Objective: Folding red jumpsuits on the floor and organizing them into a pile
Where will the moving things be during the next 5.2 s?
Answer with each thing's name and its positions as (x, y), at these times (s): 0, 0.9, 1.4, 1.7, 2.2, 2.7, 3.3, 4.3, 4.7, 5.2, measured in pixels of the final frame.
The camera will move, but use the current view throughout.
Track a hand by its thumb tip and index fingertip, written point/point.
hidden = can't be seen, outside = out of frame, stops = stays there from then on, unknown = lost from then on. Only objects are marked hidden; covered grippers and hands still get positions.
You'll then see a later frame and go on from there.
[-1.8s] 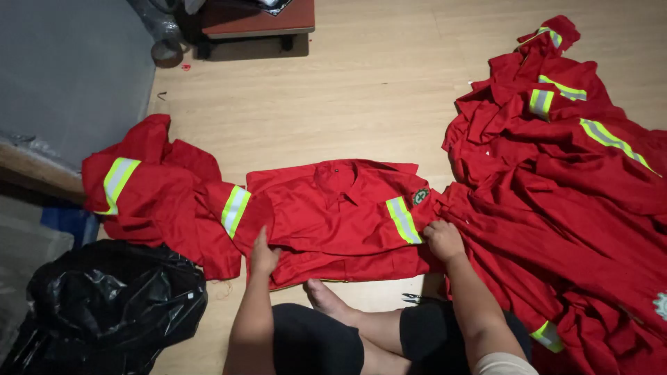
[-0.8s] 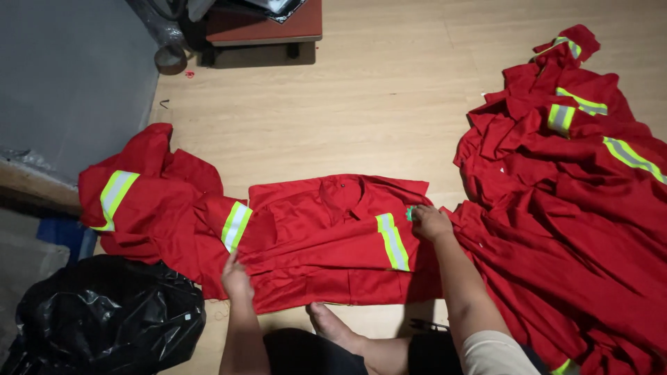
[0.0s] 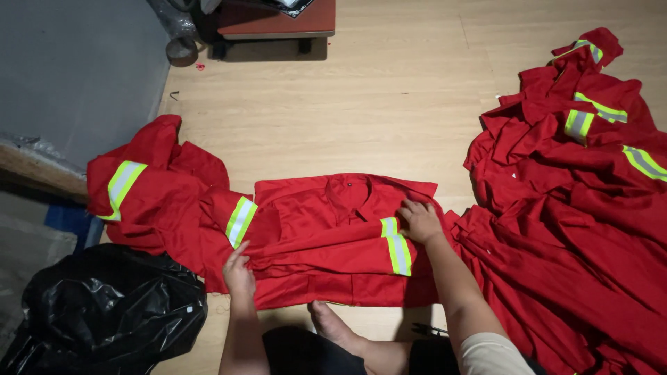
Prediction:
left hand: (249, 259)/(245, 241) (236, 266)/(226, 251) (233, 266)/(224, 252) (236, 268)/(228, 252) (253, 272)/(255, 253) (289, 279)/(259, 257) (260, 253)/(230, 249) (175, 252)/(202, 246) (213, 250)/(204, 267) (170, 249)/(171, 248)
right hand: (399, 233)/(399, 210) (406, 239)/(401, 216) (406, 243)/(405, 219) (406, 240)/(407, 225) (426, 213)/(427, 211) (423, 279)/(411, 255) (437, 272)/(431, 252) (386, 293)/(378, 265) stops

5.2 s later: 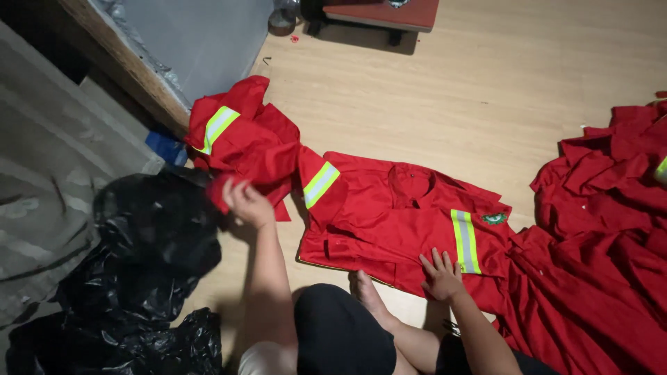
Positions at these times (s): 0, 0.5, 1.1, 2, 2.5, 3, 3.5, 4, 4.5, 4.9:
left hand: (246, 184)/(247, 183) (354, 243)/(353, 223) (310, 241)/(308, 239) (364, 265)/(369, 234) (295, 255)/(291, 246) (291, 237)/(271, 234) (306, 257)/(304, 257) (321, 232)/(313, 220) (324, 230)/(319, 227) (312, 227)/(313, 228)
right hand: (420, 283)/(419, 255) (465, 231)/(482, 232) (465, 244)/(481, 223) (386, 244)/(387, 242) (391, 231)/(393, 227) (408, 218)/(408, 218) (337, 257)/(344, 245) (455, 227)/(467, 227) (441, 232)/(453, 227) (528, 195)/(528, 200)

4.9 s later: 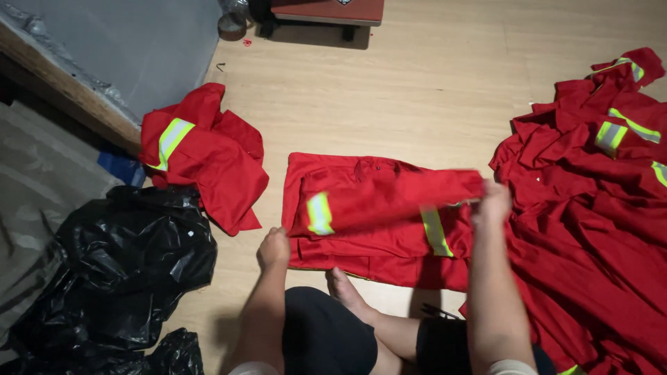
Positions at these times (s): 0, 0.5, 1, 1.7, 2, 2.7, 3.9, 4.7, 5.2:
left hand: (283, 236)/(285, 237) (294, 251)/(294, 226) (288, 244)/(289, 249) (325, 180)/(315, 184) (312, 182)/(309, 186) (326, 187)/(317, 185) (318, 212)/(313, 210) (321, 180)/(321, 180) (310, 167)/(296, 158)
right hand: (487, 180)/(487, 184) (468, 234)/(474, 244) (466, 268)/(467, 267) (492, 245)/(506, 242) (485, 240)/(490, 239) (515, 254)/(516, 252) (502, 253)/(505, 256) (501, 245)/(507, 245) (469, 231)/(471, 233)

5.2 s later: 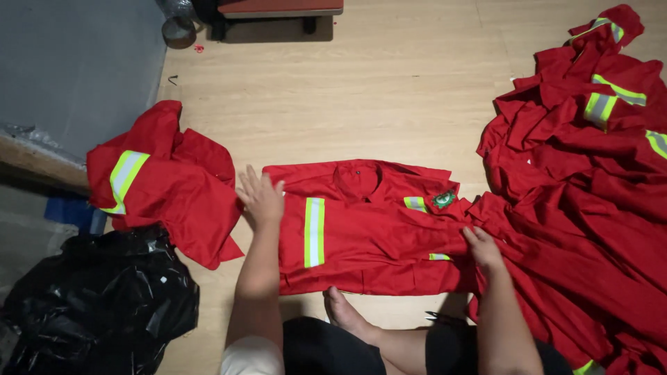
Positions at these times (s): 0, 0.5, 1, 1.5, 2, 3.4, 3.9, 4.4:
red jumpsuit with reflective stripes and green badge: (362, 229) (357, 226) (358, 225) (363, 226) (360, 230) (345, 232) stops
left hand: (283, 183)/(266, 175) (302, 264)/(276, 233) (323, 248)/(299, 215) (273, 212)/(264, 207) (281, 203)/(273, 189) (304, 268)/(279, 236) stops
right hand: (462, 226)/(464, 226) (465, 224)/(480, 213) (405, 227)/(420, 208) (448, 211)/(471, 201) (438, 209)/(448, 208) (437, 186)/(439, 183) (437, 172)/(440, 169) (436, 175)/(435, 173)

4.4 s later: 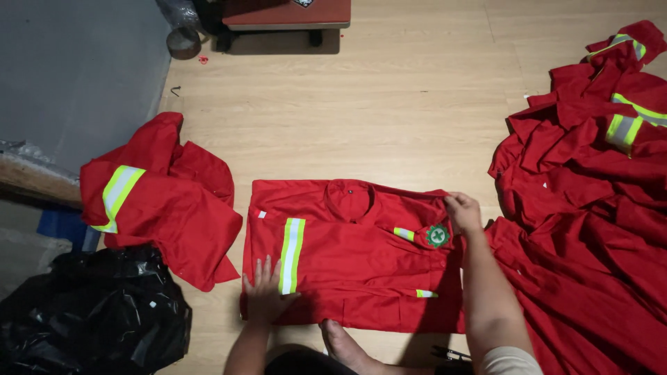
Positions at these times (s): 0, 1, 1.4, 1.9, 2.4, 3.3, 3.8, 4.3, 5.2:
red jumpsuit with reflective stripes and green badge: (350, 255) (349, 253) (354, 253) (351, 219) (311, 159) stops
left hand: (303, 295)/(278, 260) (299, 290)/(278, 258) (267, 265)/(256, 269) (266, 228)/(263, 225) (236, 179)/(203, 160) (347, 294)/(338, 272) (385, 295)/(379, 275) (390, 289)/(384, 268) (391, 292)/(386, 269)
right hand: (446, 197)/(445, 195) (420, 243)/(443, 214) (424, 271)/(438, 258) (425, 225)/(434, 205) (393, 186)/(409, 158) (478, 260)/(480, 247) (422, 199)/(426, 191) (455, 199)/(451, 202) (403, 186)/(404, 184)

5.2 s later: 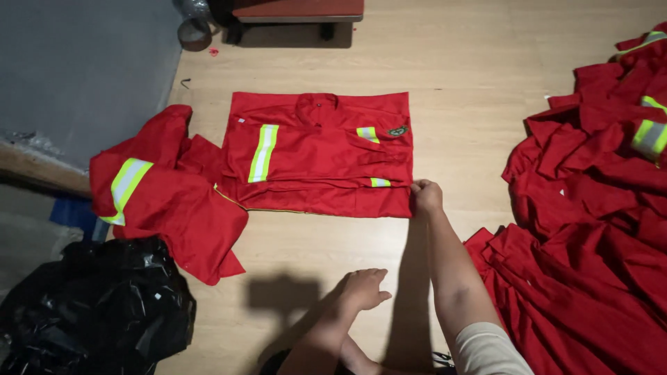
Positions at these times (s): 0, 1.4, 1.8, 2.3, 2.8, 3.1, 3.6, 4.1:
left hand: (389, 295)/(385, 271) (389, 314)/(385, 307) (299, 294)/(301, 289) (205, 348)/(207, 345) outside/(199, 373) outside outside (368, 322)/(363, 307)
right hand: (408, 186)/(409, 184) (386, 322)/(388, 319) (388, 323)/(390, 318) (394, 338)/(397, 332) (383, 335)/(386, 327) (311, 361)/(309, 356) (339, 362)/(336, 350) (533, 312)/(546, 300)

